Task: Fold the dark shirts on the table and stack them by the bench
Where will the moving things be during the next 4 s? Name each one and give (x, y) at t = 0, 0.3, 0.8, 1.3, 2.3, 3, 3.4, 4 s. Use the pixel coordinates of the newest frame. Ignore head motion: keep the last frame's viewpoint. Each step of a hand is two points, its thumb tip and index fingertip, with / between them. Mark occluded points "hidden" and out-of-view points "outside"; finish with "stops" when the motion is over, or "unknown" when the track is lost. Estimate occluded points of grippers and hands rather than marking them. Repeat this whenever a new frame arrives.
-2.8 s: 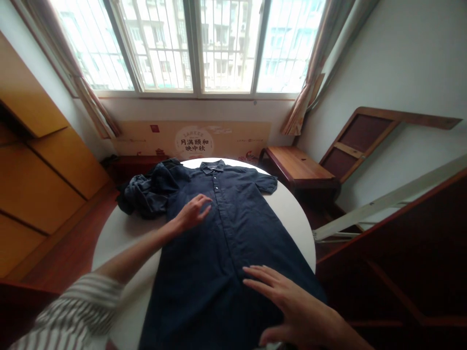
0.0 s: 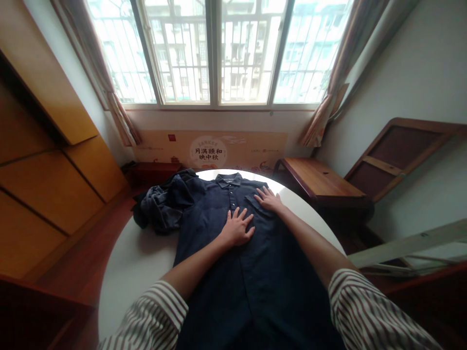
navy short-sleeved button-up shirt: (242, 255) (240, 254) (238, 258) (234, 259) (233, 258) (233, 258) (238, 268) (238, 268)
left hand: (256, 229)/(254, 215) (254, 229)/(254, 216) (191, 187)/(177, 180) (207, 210)/(215, 197) (195, 182)/(191, 183) (215, 196)/(208, 189) (225, 241)/(228, 232) outside/(203, 332)
right hand: (256, 195)/(258, 188) (254, 195)/(256, 187) (235, 241)/(233, 226) (235, 240)/(233, 226) (235, 241)/(233, 225) (232, 246)/(231, 227) (233, 245)/(232, 228) (261, 295)/(251, 265)

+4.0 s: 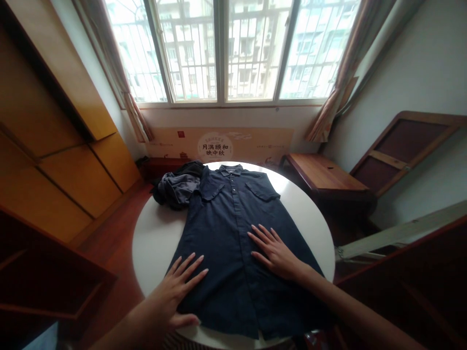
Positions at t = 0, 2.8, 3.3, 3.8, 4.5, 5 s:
navy short-sleeved button-up shirt: (238, 238) (247, 231) (244, 204) (242, 205) (242, 203) (245, 226)
left hand: (197, 317)/(208, 272) (198, 203)/(197, 209) (212, 169)/(210, 171) (215, 172)/(214, 171) (191, 223)/(202, 221) unknown
right hand: (253, 254)/(248, 234) (316, 215)/(311, 212) (277, 168)/(277, 170) (270, 174)/(275, 170) (299, 226)/(282, 223) (306, 242)/(290, 236)

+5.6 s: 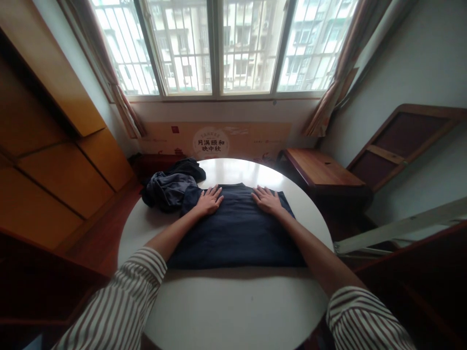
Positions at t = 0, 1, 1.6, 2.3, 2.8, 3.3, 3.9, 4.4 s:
navy short-sleeved button-up shirt: (239, 227) (235, 227) (251, 228) (253, 227) (222, 182) (252, 246) (250, 249) (249, 250)
left hand: (223, 197)/(220, 188) (190, 232)/(185, 228) (233, 250)/(234, 228) (214, 248)/(213, 222) (221, 212)/(219, 201) (221, 292)/(238, 270) (195, 211)/(196, 211) (202, 220)/(203, 210)
right hand: (252, 195)/(252, 189) (266, 233)/(264, 221) (212, 214)/(214, 206) (210, 195)/(211, 199) (225, 125)/(218, 134) unknown

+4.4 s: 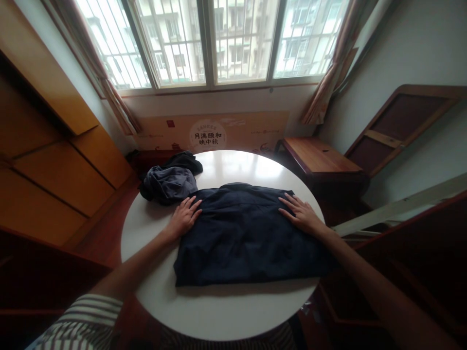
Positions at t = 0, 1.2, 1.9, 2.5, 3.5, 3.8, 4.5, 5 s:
navy short-sleeved button-up shirt: (247, 236) (273, 221) (283, 232) (258, 218) (246, 212) (245, 218) (242, 209) (241, 208)
left hand: (200, 211)/(201, 201) (319, 295)/(323, 251) (252, 185)/(242, 181) (234, 179)/(233, 177) (245, 255)/(256, 247) (224, 252)/(231, 234) (267, 256)/(266, 226) (275, 259)/(283, 239)
right hand: (282, 209)/(280, 198) (292, 211)/(286, 198) (316, 234)/(315, 217) (290, 234)/(286, 228) (262, 180)/(262, 179) (219, 189)/(215, 184) (214, 187)/(212, 181) (217, 178)/(218, 170)

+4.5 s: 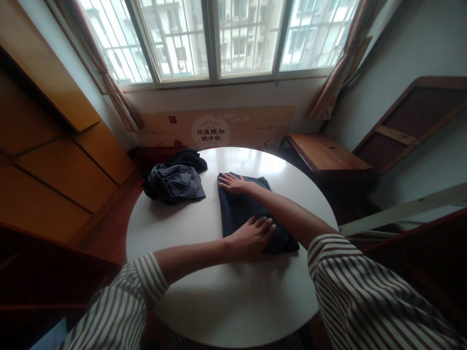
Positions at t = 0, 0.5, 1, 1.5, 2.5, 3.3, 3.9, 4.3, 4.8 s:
navy short-sleeved button-up shirt: (250, 209) (248, 208) (249, 208) (252, 215) (251, 232) (245, 215) (244, 216) (240, 188) (238, 217)
left hand: (277, 260)/(275, 228) (285, 262)/(294, 241) (286, 267)/(301, 250) (236, 205)/(226, 192) (220, 207)/(211, 177) (227, 200)/(230, 190) (224, 204)/(225, 196) (216, 185)/(219, 176) (221, 245)/(223, 233)
right hand: (219, 185)/(217, 179) (223, 176)/(223, 168) (249, 183)/(249, 177) (265, 202)/(276, 201) (289, 196)/(298, 171) (256, 195)/(261, 181) (257, 199)/(255, 186) (264, 180)/(255, 166) (280, 235)/(257, 222)

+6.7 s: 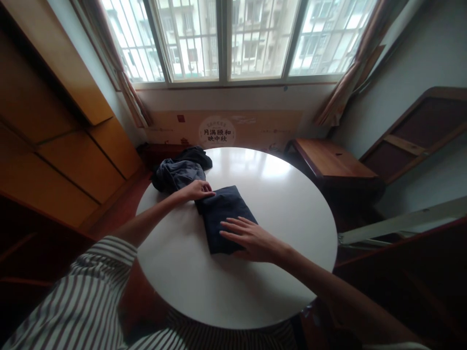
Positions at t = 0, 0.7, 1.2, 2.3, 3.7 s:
navy short-sleeved button-up shirt: (228, 216) (227, 217) (227, 215) (228, 219) (292, 197)
left hand: (216, 195)/(211, 194) (211, 191)/(207, 193) (210, 194)/(209, 195) (239, 225)/(233, 206) (273, 181)/(268, 187)
right hand: (233, 255)/(219, 235) (235, 251)/(221, 247) (211, 243)/(205, 226) (226, 192)/(231, 188) (280, 172)/(283, 172)

